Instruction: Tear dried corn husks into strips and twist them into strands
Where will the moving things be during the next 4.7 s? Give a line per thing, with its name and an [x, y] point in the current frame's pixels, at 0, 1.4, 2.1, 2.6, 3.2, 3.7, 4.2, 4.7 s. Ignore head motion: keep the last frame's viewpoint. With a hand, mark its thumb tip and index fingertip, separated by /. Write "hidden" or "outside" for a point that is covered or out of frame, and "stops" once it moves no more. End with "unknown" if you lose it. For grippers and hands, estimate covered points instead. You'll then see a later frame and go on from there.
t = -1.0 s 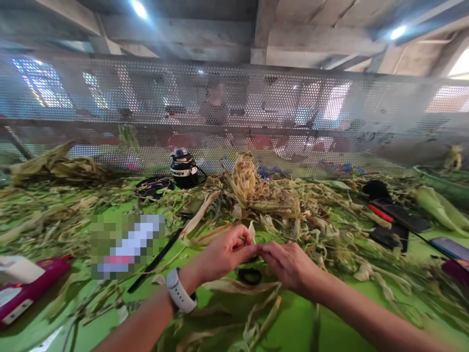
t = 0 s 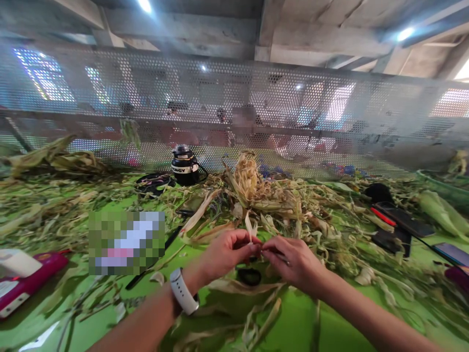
pale dried corn husk strips: [254, 244] [265, 254] [264, 261] [256, 252] [260, 233] [255, 233] [260, 238] [260, 242]
left hand: [264, 249]/[263, 248] [278, 280]/[269, 291] [274, 275]/[279, 280] [269, 260]/[264, 268] [260, 237]/[265, 232] [257, 234]/[256, 233] [265, 241]/[265, 240] [268, 245]/[267, 241]
right hand: [264, 254]/[261, 252] [264, 247]/[265, 249] [273, 232]/[267, 243] [267, 239]/[276, 253] [254, 253]/[257, 264] [257, 252]/[267, 267] [251, 258]/[251, 267] [250, 270]/[256, 284]

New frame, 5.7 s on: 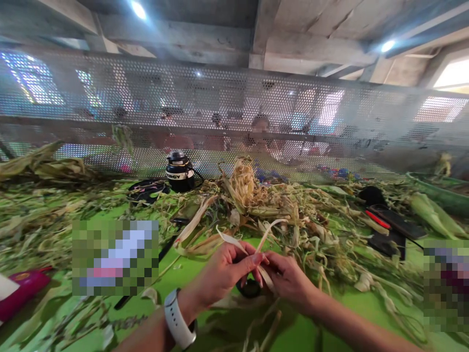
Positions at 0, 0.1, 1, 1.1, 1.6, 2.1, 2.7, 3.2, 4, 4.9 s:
pale dried corn husk strips: [257, 254] [254, 251] [232, 219] [236, 222] [244, 235] [242, 232] [248, 236] [261, 252] [260, 253] [253, 251]
left hand: [266, 258]/[265, 269] [263, 253]/[261, 265] [234, 224]/[235, 221] [235, 223]/[238, 220] [247, 238]/[247, 235] [245, 235]/[243, 231] [251, 242]/[252, 233] [265, 265]/[262, 252] [264, 264]/[262, 253] [256, 253]/[255, 253]
right hand: [258, 265]/[258, 277] [256, 266]/[259, 280] [262, 246]/[262, 255] [272, 236]/[268, 237] [264, 248]/[263, 254] [257, 268]/[254, 255] [263, 258]/[259, 261] [265, 253]/[263, 249] [266, 255]/[263, 249] [265, 269]/[256, 262]

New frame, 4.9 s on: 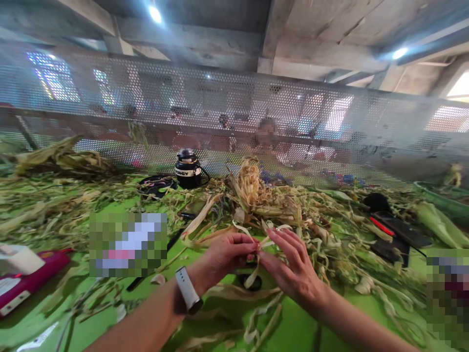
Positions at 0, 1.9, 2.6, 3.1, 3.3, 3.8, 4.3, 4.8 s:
pale dried corn husk strips: [257, 245] [264, 242] [258, 237] [250, 235] [252, 238] [266, 251] [264, 250] [254, 237]
left hand: [260, 247]/[258, 247] [268, 250]/[267, 256] [262, 242]/[264, 242] [255, 234]/[252, 242] [258, 239]/[256, 243] [268, 257]/[270, 264] [265, 255]/[262, 262] [254, 238]/[252, 243]
right hand: [268, 263]/[260, 256] [268, 246]/[271, 253] [260, 254]/[263, 263] [259, 261]/[258, 267] [264, 263]/[259, 262] [273, 243]/[271, 246] [271, 243]/[271, 248] [271, 243]/[272, 224]

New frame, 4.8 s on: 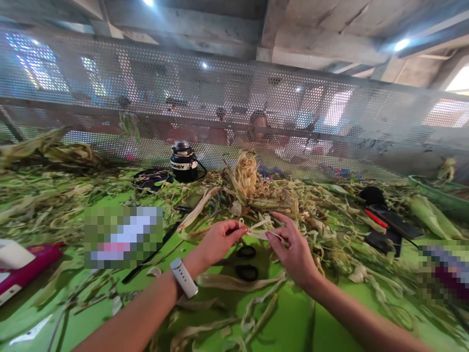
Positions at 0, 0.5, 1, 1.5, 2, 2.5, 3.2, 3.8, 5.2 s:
pale dried corn husk strips: [251, 230] [254, 237] [256, 242] [256, 241] [255, 240] [254, 235] [262, 243] [268, 252] [261, 244]
left hand: [251, 230]/[249, 235] [253, 236]/[248, 238] [260, 245]/[255, 246] [259, 247]/[258, 251] [258, 247]/[259, 254] [253, 253]/[257, 255] [263, 253]/[265, 260] [273, 265]/[269, 274] [268, 251]/[264, 266]
right hand: [268, 235]/[269, 217] [263, 247]/[257, 241] [256, 250]/[254, 246] [259, 244]/[261, 234] [260, 242]/[262, 235] [259, 244]/[258, 237] [265, 238]/[266, 243] [266, 238]/[268, 244] [272, 233]/[269, 237]

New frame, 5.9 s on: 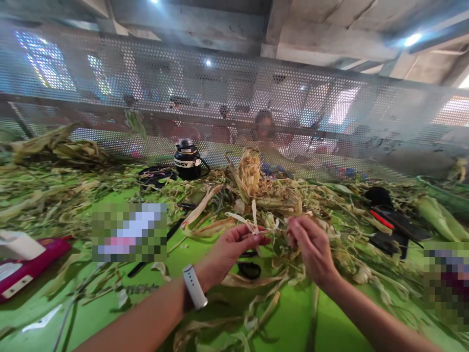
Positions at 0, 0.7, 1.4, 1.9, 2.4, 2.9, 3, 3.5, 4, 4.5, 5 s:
pale dried corn husk strips: [258, 230] [258, 231] [264, 238] [269, 251] [269, 265] [267, 260] [266, 258] [262, 250] [263, 246] [257, 243] [259, 244]
left hand: [265, 237]/[266, 232] [266, 236]/[267, 239] [271, 244]/[269, 254] [281, 264]/[271, 276] [285, 285]/[261, 301] [279, 274]/[262, 287] [280, 272]/[262, 285] [267, 265]/[260, 275] [269, 257]/[260, 272] [254, 254]/[255, 254] [255, 254]/[252, 258]
right hand: [286, 224]/[288, 234] [258, 251]/[258, 263] [280, 226]/[270, 224] [268, 241]/[265, 244] [261, 256]/[262, 258] [263, 251]/[269, 257] [263, 256]/[268, 258] [262, 255]/[265, 250] [268, 246]/[269, 245] [263, 248]/[258, 247] [269, 241]/[264, 242]

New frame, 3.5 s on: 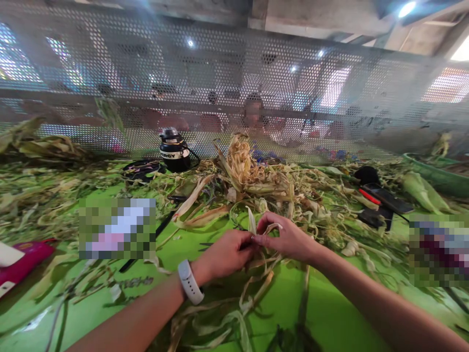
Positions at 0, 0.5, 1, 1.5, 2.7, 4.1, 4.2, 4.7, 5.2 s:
pale dried corn husk strips: [255, 235] [255, 231] [250, 228] [252, 229] [248, 213] [245, 211] [249, 216] [256, 228] [259, 253]
left hand: [260, 248]/[253, 259] [262, 240]/[254, 255] [248, 239]/[249, 239] [249, 239]/[246, 243] [256, 220]/[259, 220] [251, 217]/[253, 218] [254, 219]/[254, 221] [262, 230]/[258, 240] [278, 268]/[264, 283]
right hand: [255, 239]/[258, 234] [260, 230]/[261, 229] [255, 232]/[251, 232] [261, 225]/[257, 227] [272, 208]/[275, 215] [269, 217]/[268, 214] [264, 221]/[264, 224] [266, 215]/[266, 225] [255, 238]/[249, 236]

